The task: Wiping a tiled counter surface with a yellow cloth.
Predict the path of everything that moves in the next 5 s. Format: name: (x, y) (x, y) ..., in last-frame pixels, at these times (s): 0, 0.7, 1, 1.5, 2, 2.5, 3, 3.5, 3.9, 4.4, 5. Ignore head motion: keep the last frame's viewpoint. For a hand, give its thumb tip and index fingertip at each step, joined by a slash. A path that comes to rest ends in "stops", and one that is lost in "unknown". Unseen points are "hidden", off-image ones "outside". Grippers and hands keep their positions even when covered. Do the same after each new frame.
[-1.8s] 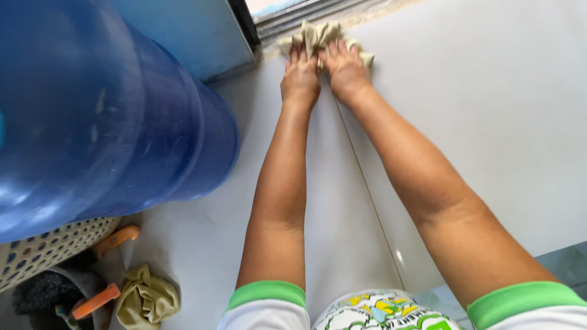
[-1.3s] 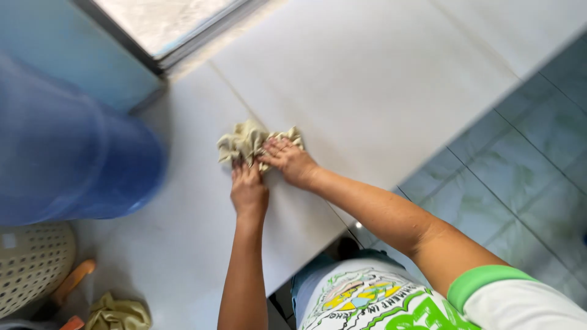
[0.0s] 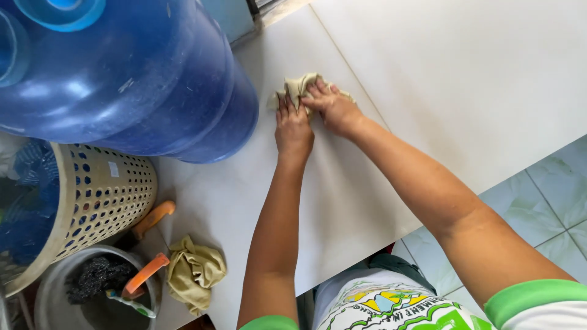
yellow cloth: (306, 93) (323, 177) (340, 243) (325, 207) (303, 57) (291, 30) (330, 128) (344, 251) (310, 203) (278, 161) (326, 269)
left hand: (303, 118)/(302, 99) (320, 210)/(319, 188) (346, 277)/(338, 254) (335, 231)/(328, 211) (312, 72)/(304, 59) (297, 51)/(292, 36) (333, 157)/(329, 141) (357, 287)/(347, 264) (319, 232)/(310, 213) (282, 188)/(279, 168) (339, 296)/(329, 277)
right hand: (325, 114)/(304, 101) (350, 198)/(328, 191) (373, 267)/(348, 257) (362, 233)/(340, 221) (331, 80)/(314, 65) (317, 55)/(299, 43) (361, 161)/(340, 144) (382, 273)/(358, 270) (341, 222)/(315, 211) (310, 180)/(284, 166) (361, 291)/(342, 280)

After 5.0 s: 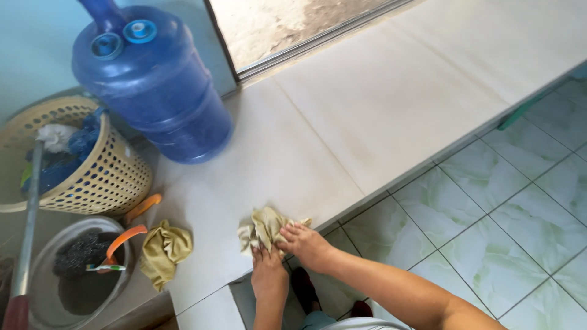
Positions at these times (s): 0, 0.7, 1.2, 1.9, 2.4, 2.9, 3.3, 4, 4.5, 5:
yellow cloth: (267, 230) (272, 186) (267, 177) (275, 139) (308, 191) (334, 189) (306, 176) (261, 87) (255, 79) (303, 156)
left hand: (278, 254)/(271, 240) (281, 227)/(258, 196) (268, 204)/(259, 187) (268, 150)/(262, 141) (316, 207)/(309, 207) (319, 163)/(301, 178) (313, 201)/(300, 185) (262, 101)/(253, 91) (256, 95)/(251, 90) (304, 172)/(298, 170)
right hand: (295, 247)/(280, 239) (301, 206)/(278, 202) (278, 200)/(265, 188) (285, 152)/(269, 146) (336, 203)/(322, 202) (342, 154)/(328, 144) (328, 190)/(310, 182) (267, 102)/(258, 92) (264, 93)/(257, 87) (314, 171)/(308, 164)

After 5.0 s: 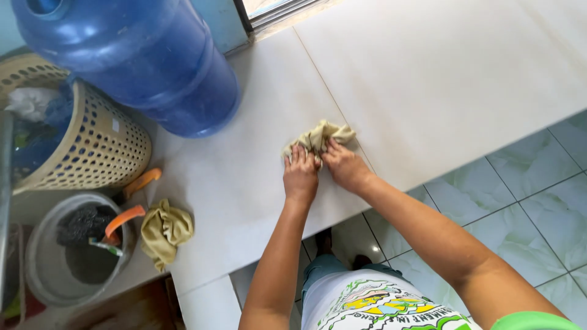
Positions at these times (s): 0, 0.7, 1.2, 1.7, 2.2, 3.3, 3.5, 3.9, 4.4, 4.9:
yellow cloth: (318, 141) (260, 236) (217, 160) (225, 180) (200, 329) (176, 186) (172, 183) (180, 221) outside outside
yellow cloth: (166, 232) (166, 232) (166, 232) (166, 232) (166, 232) (145, 182) (141, 178) (129, 214) stops
left hand: (318, 161)/(311, 157) (267, 258)/(249, 243) (220, 180)/(209, 165) (226, 209)/(227, 207) outside (183, 201)/(168, 188) (180, 199)/(167, 187) (194, 235)/(191, 224) outside outside
right hand: (330, 163)/(323, 153) (280, 256)/(260, 243) (223, 178)/(208, 164) (238, 201)/(227, 196) outside (180, 201)/(163, 191) (183, 192)/(167, 185) (196, 230)/(187, 231) outside outside

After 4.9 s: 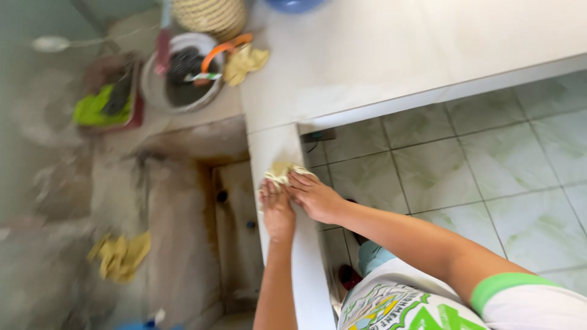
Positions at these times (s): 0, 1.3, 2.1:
yellow cloth: (283, 175) (286, 205) (273, 111)
left hand: (283, 196)/(279, 182) (288, 233)/(285, 214) (274, 127)/(267, 115)
right hand: (297, 200)/(287, 184) (304, 232)/(290, 214) (281, 122)/(271, 111)

